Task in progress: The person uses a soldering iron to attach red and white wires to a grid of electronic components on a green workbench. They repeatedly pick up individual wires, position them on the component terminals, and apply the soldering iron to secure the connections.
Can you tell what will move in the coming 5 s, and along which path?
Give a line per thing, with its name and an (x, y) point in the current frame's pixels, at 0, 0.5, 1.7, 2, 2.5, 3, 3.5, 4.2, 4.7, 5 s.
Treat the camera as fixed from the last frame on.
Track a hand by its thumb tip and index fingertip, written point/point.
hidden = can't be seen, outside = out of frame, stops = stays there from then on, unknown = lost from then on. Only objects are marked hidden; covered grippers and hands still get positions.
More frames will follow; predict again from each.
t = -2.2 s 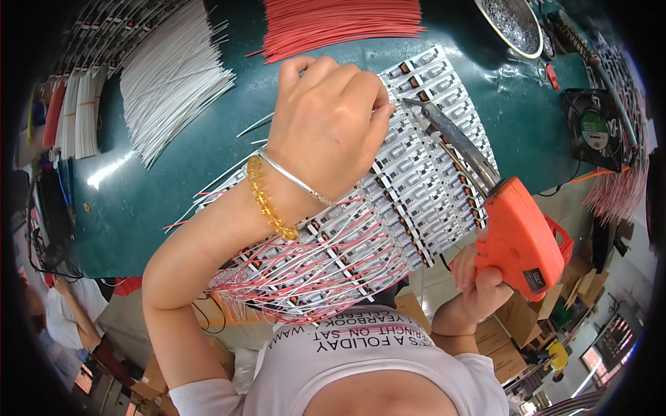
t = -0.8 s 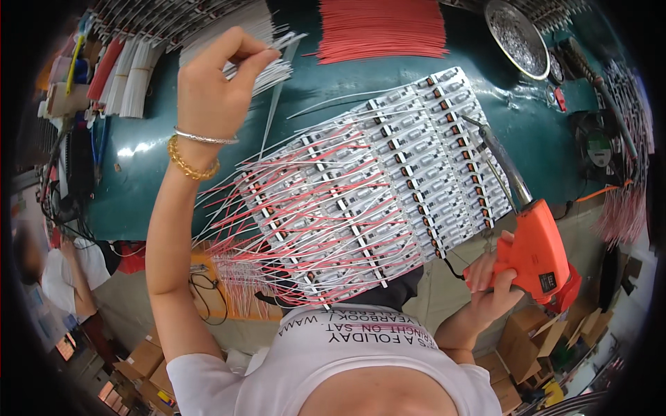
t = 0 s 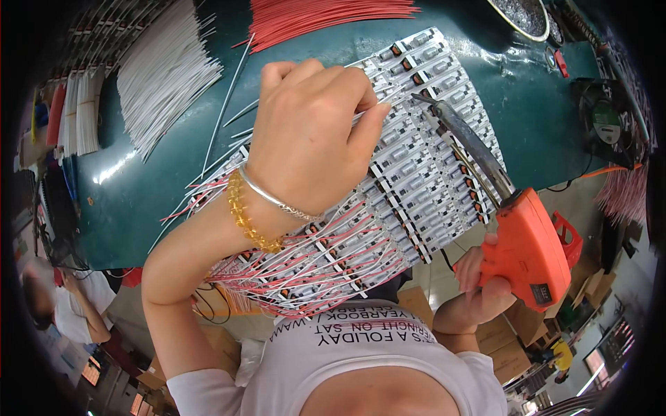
orange soldering gun: (529, 241) (528, 248) (525, 250) (525, 248) (527, 258) (519, 263) (513, 255) (525, 271) (521, 270) (519, 267)
bunch of white wires: (349, 112) (350, 115) (350, 114) (350, 114) (358, 128) hidden hidden (378, 145) (385, 144) (385, 142)
right hand: (500, 294)/(490, 224) (494, 288)/(490, 228) (488, 290)/(491, 228) (492, 289)/(490, 223) (497, 304)/(491, 231) (480, 299)/(489, 239) (481, 296)/(485, 231) (496, 314)/(489, 245) (491, 306)/(485, 247) (487, 306)/(487, 242)

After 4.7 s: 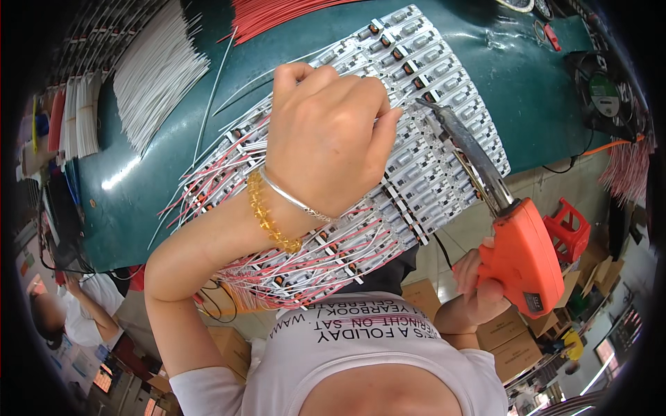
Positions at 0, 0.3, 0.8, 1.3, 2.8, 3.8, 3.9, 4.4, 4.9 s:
orange soldering gun: (526, 251) (523, 247) (525, 248) (524, 255) (527, 266) (521, 280) (522, 278) (531, 280) (512, 276)
bunch of white wires: (370, 122) (370, 120) (371, 119) (377, 134) (401, 128) (418, 133) (417, 132) (413, 135) (400, 160)
left hand: (390, 114)/(375, 121) (387, 112)/(372, 121) (388, 112)/(374, 119) (396, 127)/(384, 127) (395, 118)/(391, 120) (409, 136)/(396, 146) (408, 136)/(395, 146) (408, 136)/(406, 135) (410, 153)/(405, 158)
right hand: (494, 289)/(486, 228) (491, 290)/(489, 223) (497, 295)/(489, 221) (499, 300)/(485, 241) (497, 306)/(490, 234) (486, 314)/(490, 250) (488, 311)/(491, 247) (501, 318)/(497, 249) (483, 308)/(482, 257)

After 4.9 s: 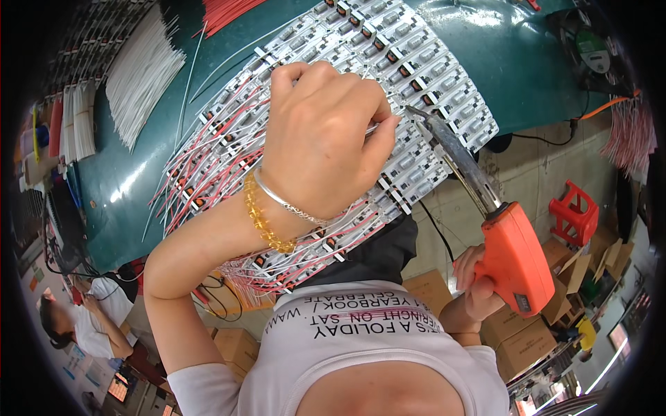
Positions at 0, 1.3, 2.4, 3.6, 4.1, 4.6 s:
orange soldering gun: (515, 252) (524, 268) (535, 271) (535, 267) (535, 256) (536, 277)
single white wire: (187, 87) (187, 87) (305, 128) hidden hidden hidden
small bunch of white wires: hidden hidden hidden hidden (168, 76) (288, 101)
left hand: (383, 119)/(376, 123) (394, 129)/(394, 131) (321, 97)/(317, 94) (406, 148)/(401, 143) (165, 78)/(159, 71) (294, 113)/(281, 112)
right hand: (484, 289)/(481, 234) (489, 303)/(489, 239) (504, 309)/(503, 237) (505, 297)/(503, 235) (507, 288)/(503, 226) (504, 310)/(506, 242)

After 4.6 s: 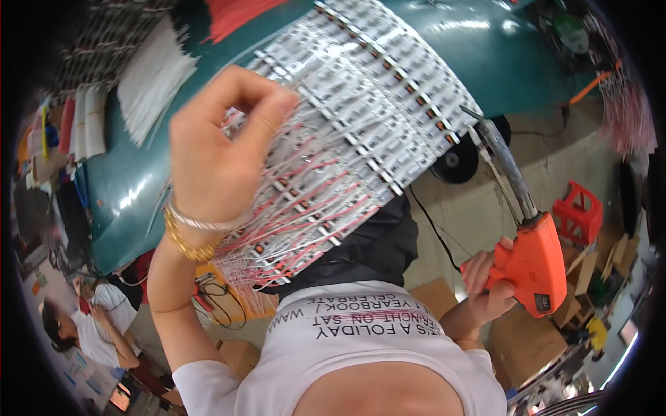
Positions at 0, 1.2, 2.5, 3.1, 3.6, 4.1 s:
orange soldering gun: (537, 259) (523, 277) (519, 287) (556, 258) (569, 220) (577, 207)
small bunch of white wires: (281, 94) (386, 162) (411, 161) (264, 80) (180, 51) hidden
left hand: (286, 104)/(276, 104) (392, 156)/(381, 162) (414, 158)/(403, 167) (351, 121)/(350, 126) (200, 39)/(195, 32) outside
right hand: (507, 294)/(503, 228) (500, 310)/(492, 247) (487, 312)/(482, 271) (524, 292)/(522, 216) (538, 248)/(537, 184) (537, 246)/(541, 166)

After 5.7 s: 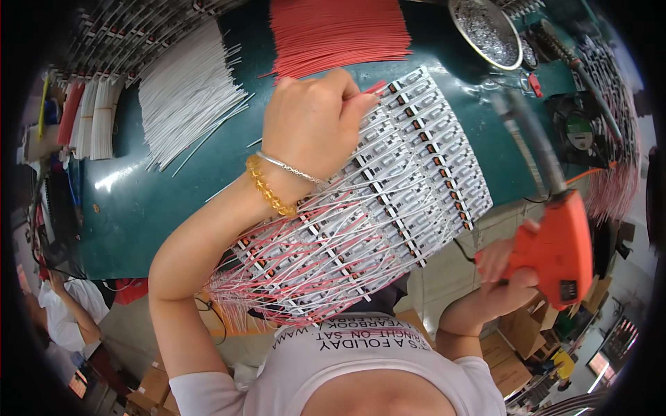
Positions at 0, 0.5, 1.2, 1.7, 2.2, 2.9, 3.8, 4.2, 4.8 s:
orange soldering gun: (560, 244) (565, 237) (571, 226) (510, 226) (512, 236) (507, 243) (508, 246) (521, 263) (521, 259)
bunch of red wires: (349, 101) (331, 53) (348, 112) (344, 120) (340, 122) (357, 134) (359, 129) (365, 144) (377, 140)
left hand: (376, 100)/(354, 101) (351, 55)/(339, 58) (376, 107)/(358, 107) (379, 112)/(362, 114) (380, 114)/(362, 117) (378, 129)/(369, 127) (383, 124)/(377, 121) (394, 142)/(381, 150) (389, 140)/(385, 136)

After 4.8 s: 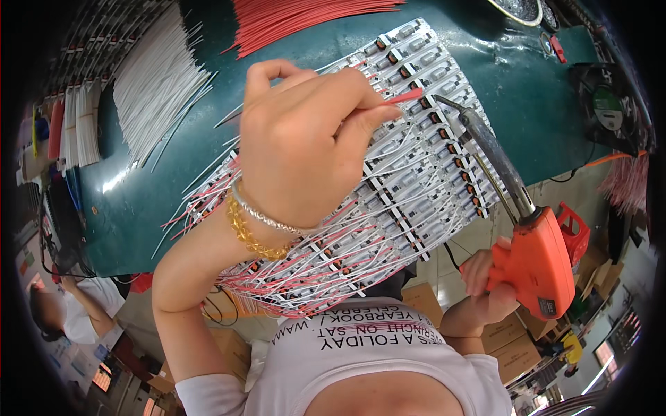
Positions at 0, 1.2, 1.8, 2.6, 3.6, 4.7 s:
orange soldering gun: (540, 257) (522, 253) (538, 262) (525, 265) (520, 266) (529, 283)
bunch of red wires: (359, 111) (346, 122) (351, 110) (357, 138) (372, 152) (385, 153)
left hand: (376, 110)/(370, 106) (382, 112)/(370, 116) (382, 113)/(369, 119) (394, 128)/(381, 139) (402, 143)/(391, 157) (410, 152)/(401, 153)
right hand: (508, 301)/(497, 226) (487, 289)/(490, 228) (503, 301)/(500, 229) (487, 300)/(491, 236) (491, 300)/(487, 245) (497, 318)/(495, 251)

